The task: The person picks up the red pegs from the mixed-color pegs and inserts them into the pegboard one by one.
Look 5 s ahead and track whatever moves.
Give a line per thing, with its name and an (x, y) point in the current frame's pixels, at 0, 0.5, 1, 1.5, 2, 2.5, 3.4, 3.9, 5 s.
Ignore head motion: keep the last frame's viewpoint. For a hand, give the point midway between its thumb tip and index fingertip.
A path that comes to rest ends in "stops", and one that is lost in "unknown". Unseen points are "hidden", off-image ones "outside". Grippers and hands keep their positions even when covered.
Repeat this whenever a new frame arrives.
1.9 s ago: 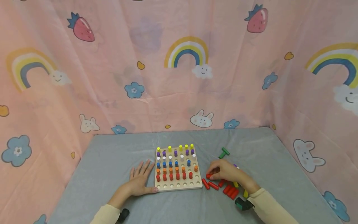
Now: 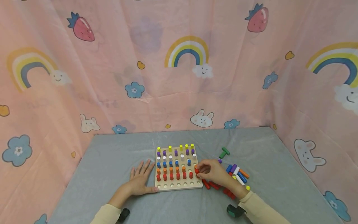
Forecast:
right hand: (201, 172) (202, 173) (202, 173) (203, 173) (203, 171) (208, 176) (208, 181) (209, 181) (207, 178)

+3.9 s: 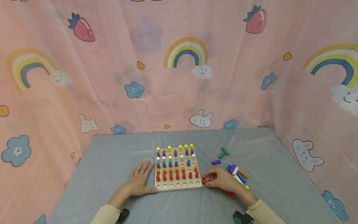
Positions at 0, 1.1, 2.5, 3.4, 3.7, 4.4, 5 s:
red wooden peg: (204, 182) (201, 178) (180, 184) (164, 181) (162, 182) (158, 183) (158, 183)
right hand: (208, 181) (206, 178) (184, 185) (169, 181) (166, 182) (162, 183) (162, 183)

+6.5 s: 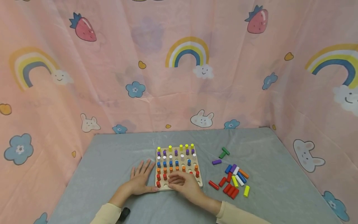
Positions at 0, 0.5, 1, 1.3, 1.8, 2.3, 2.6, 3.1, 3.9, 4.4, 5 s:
red wooden peg: (214, 185) (214, 185) (214, 185) (214, 185) (212, 184) (213, 184) (212, 183) (211, 181) (210, 181) (209, 179) (204, 180)
right hand: (173, 179) (188, 183) (205, 178) (213, 177) (215, 183) (216, 183) (216, 183) (215, 181) (214, 180) (213, 179) (208, 179)

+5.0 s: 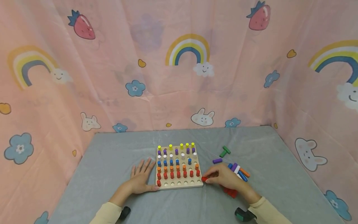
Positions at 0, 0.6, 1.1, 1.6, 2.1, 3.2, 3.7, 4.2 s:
red wooden peg: (205, 179) (198, 180) (192, 180) (187, 181) (178, 183) (168, 182) (166, 181) (165, 181)
right hand: (208, 179) (202, 179) (196, 180) (190, 182) (183, 183) (172, 182) (170, 181) (169, 181)

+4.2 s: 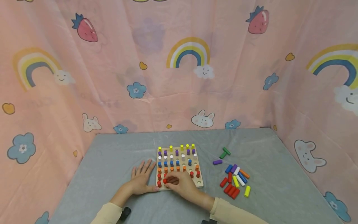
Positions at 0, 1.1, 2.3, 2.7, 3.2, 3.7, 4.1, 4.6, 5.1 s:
red wooden peg: (224, 182) (224, 182) (224, 182) (223, 182) (223, 182) (222, 182) (218, 178) (214, 176) (214, 178)
right hand: (169, 181) (170, 181) (194, 183) (210, 180) (222, 181) (225, 182) (220, 177) (216, 177) (216, 178)

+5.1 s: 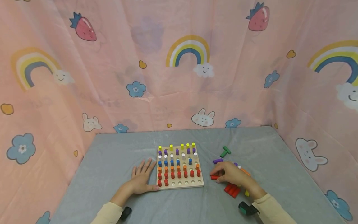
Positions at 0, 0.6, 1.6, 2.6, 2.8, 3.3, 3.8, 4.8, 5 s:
red wooden peg: (215, 177) (213, 175) (201, 178) (184, 181) (182, 181) (178, 180) (176, 179) (174, 181) (174, 181)
right hand: (216, 177) (215, 176) (202, 177) (186, 180) (184, 181) (181, 180) (180, 178) (177, 180) (177, 180)

